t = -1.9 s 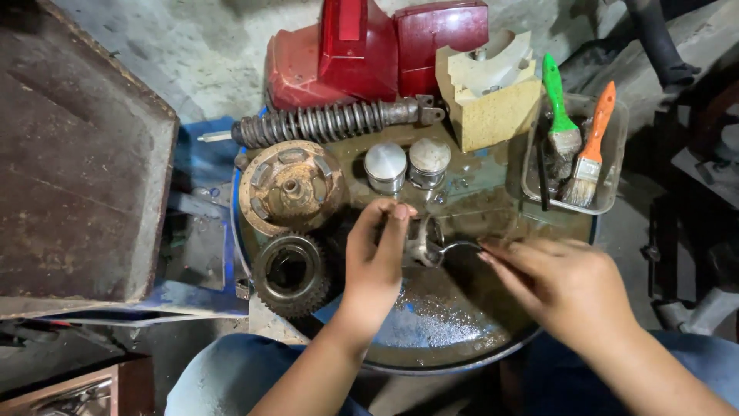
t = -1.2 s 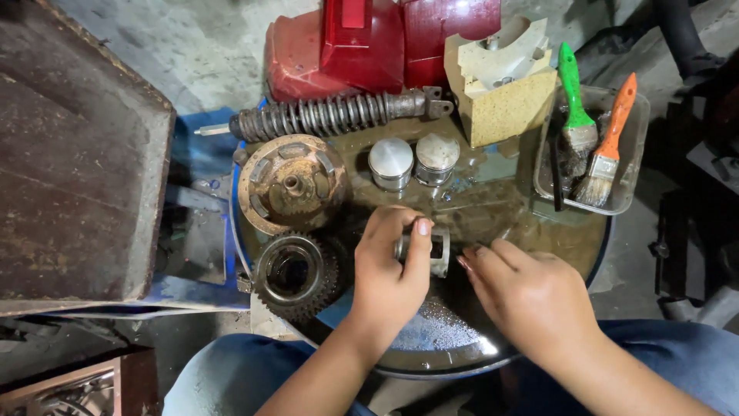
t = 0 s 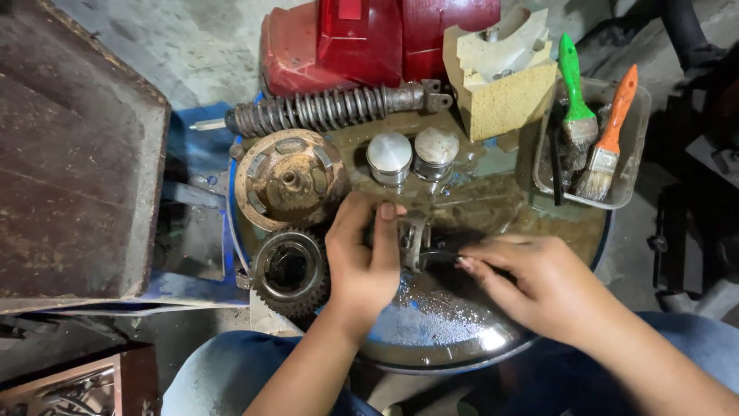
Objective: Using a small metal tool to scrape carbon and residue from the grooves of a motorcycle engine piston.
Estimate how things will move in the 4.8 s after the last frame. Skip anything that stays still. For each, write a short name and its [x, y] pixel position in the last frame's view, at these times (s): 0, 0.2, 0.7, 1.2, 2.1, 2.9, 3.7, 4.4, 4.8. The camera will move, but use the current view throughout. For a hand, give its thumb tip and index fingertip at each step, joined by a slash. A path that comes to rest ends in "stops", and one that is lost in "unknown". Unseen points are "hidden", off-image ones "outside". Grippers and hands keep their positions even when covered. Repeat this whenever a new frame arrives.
dirty metal piston: [406, 242] [421, 252] [407, 240] [421, 249] [410, 236] [402, 232] [410, 239] [405, 236] [401, 236]
thin metal scraping tool: [448, 255] [449, 270] [452, 256] [452, 266] [452, 257] [450, 250] [452, 258] stops
left hand: [384, 207]/[400, 214] [410, 219]/[411, 225] [393, 201]/[399, 217] [411, 213]/[408, 239] [400, 205]/[406, 211] [381, 201]/[388, 205] [416, 215]/[414, 229] [413, 215]/[414, 220] [412, 214]/[410, 226]
right hand: [468, 271]/[461, 260] [455, 275]/[451, 274] [471, 266]/[461, 259] [456, 270]/[449, 280] [469, 262]/[460, 267] [474, 253]/[462, 260] [474, 265]/[461, 266] stops

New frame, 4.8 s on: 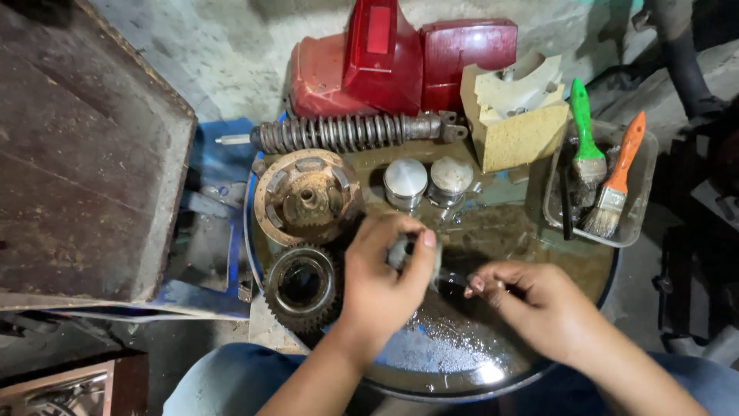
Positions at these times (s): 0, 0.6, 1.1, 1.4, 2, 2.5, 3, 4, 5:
dirty metal piston: [417, 257] [422, 260] [422, 253] [431, 262] [430, 262] [427, 266] [425, 266] [423, 262] [433, 270]
left hand: [429, 235]/[426, 247] [440, 241]/[431, 246] [423, 228]/[420, 232] [428, 233]/[425, 238] [429, 233]/[431, 242] [438, 241]/[435, 244] [436, 240]/[433, 241] [416, 225]/[412, 227] [432, 240]/[428, 243]
right hand: [483, 288]/[469, 291] [468, 292]/[456, 303] [480, 283]/[469, 291] [468, 294]/[456, 294] [474, 292]/[465, 294] [465, 291]/[465, 302] [465, 293]/[462, 299] [475, 291]/[487, 310] [464, 292]/[479, 315]

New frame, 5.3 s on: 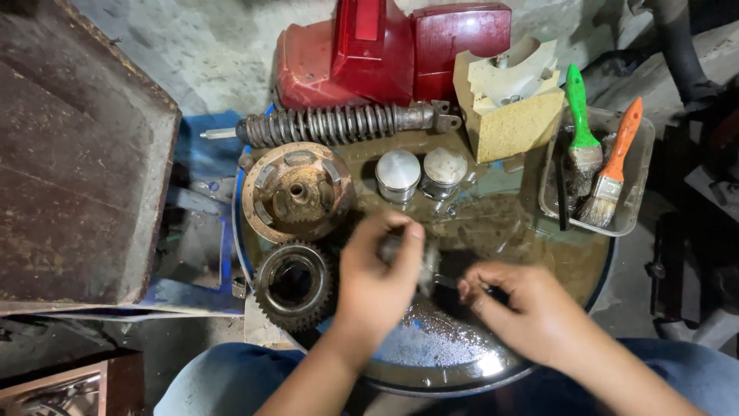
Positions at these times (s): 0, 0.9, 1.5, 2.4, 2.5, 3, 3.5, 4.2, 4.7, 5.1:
left hand: [414, 229]/[411, 233] [427, 237]/[423, 236] [413, 227]/[412, 234] [407, 222]/[406, 230] [414, 231]/[415, 235] [425, 240]/[422, 239] [413, 230]/[411, 238] [418, 234]/[419, 243] [412, 232]/[410, 232] [413, 230]/[411, 232]
right hand: [462, 288]/[477, 310] [460, 285]/[477, 308] [468, 289]/[473, 302] [476, 285]/[483, 301] [472, 291]/[464, 302] [458, 289]/[469, 310] [458, 292]/[460, 311] [461, 291]/[463, 309] [454, 291]/[464, 308] [465, 293]/[455, 296]

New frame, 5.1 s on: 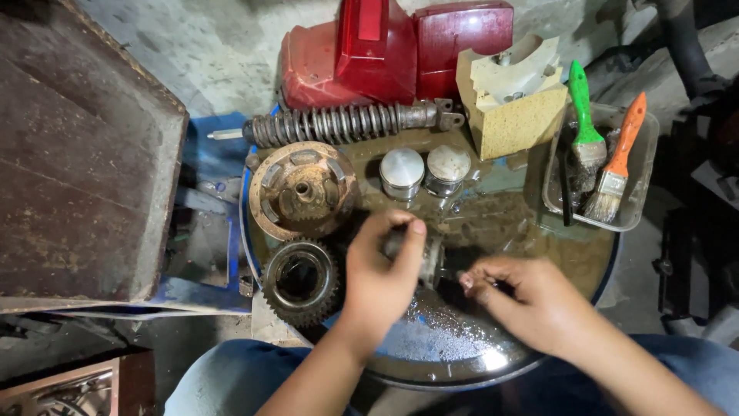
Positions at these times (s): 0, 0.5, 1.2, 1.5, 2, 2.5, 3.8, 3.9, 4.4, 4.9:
left hand: [417, 226]/[416, 228] [407, 215]/[408, 228] [415, 220]/[416, 231] [431, 232]/[427, 233] [415, 224]/[415, 235] [422, 226]/[418, 231] [425, 229]/[416, 229] [435, 239]/[427, 239] [421, 226]/[418, 233] [418, 222]/[418, 230]
right hand: [470, 288]/[460, 291] [485, 280]/[481, 294] [471, 283]/[474, 299] [463, 283]/[487, 304] [475, 283]/[492, 305] [473, 283]/[484, 302] [471, 286]/[481, 301] [467, 286]/[480, 299] [469, 285]/[474, 301] [470, 282]/[485, 301]

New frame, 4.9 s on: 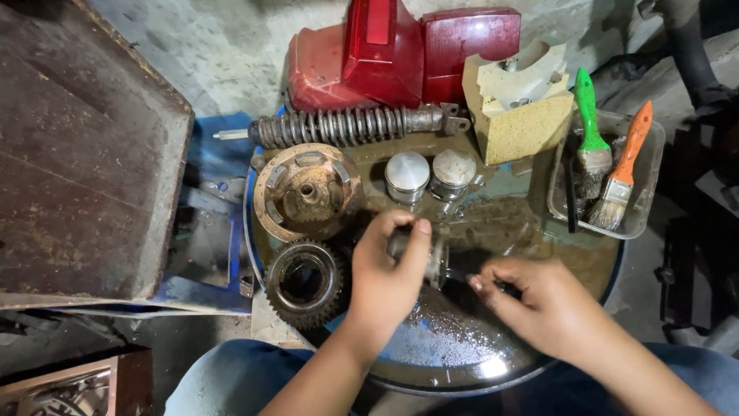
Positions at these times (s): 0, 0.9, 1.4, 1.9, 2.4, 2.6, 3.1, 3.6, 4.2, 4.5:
left hand: [423, 225]/[422, 233] [417, 221]/[419, 231] [431, 228]/[428, 238] [429, 222]/[427, 233] [422, 225]/[423, 234] [442, 238]/[439, 242] [426, 226]/[423, 230] [428, 230]/[421, 230] [441, 236]/[430, 235] [416, 218]/[414, 234]
right hand: [474, 286]/[488, 305] [477, 285]/[499, 306] [468, 284]/[496, 308] [479, 280]/[505, 303] [482, 281]/[501, 301] [475, 287]/[498, 305] [480, 281]/[508, 305] [483, 284]/[501, 305] [483, 282]/[510, 306] [494, 283]/[509, 299]

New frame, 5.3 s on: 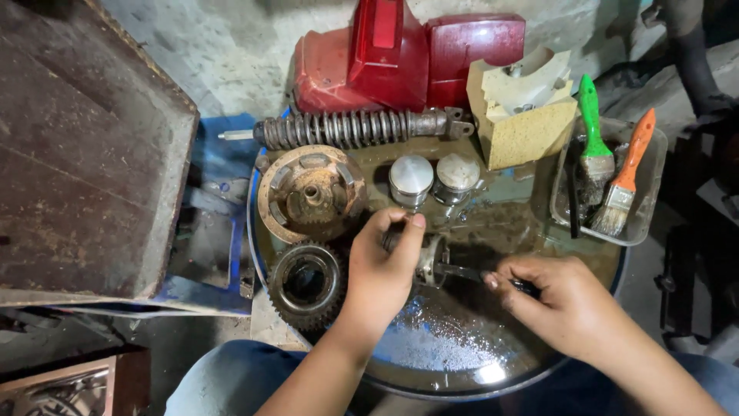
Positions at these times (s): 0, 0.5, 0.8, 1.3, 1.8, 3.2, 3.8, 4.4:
dirty metal piston: [425, 257] [439, 269] [435, 263] [430, 260] [424, 254] [432, 260] [422, 250] [436, 259]
thin metal scraping tool: [478, 275] [471, 285] [467, 279] [466, 279] [470, 273] [460, 282] [468, 273] [467, 276]
left hand: [417, 219]/[415, 231] [433, 233]/[429, 248] [431, 229]/[430, 237] [428, 224]/[429, 238] [411, 215]/[409, 225] [433, 230]/[428, 237] [402, 216]/[414, 221] [421, 225]/[428, 230]
right hand: [490, 282]/[511, 304] [475, 290]/[500, 312] [476, 288]/[494, 309] [476, 286]/[494, 310] [485, 279]/[513, 306] [469, 285]/[489, 309] [483, 280]/[499, 304] [477, 283]/[496, 306]

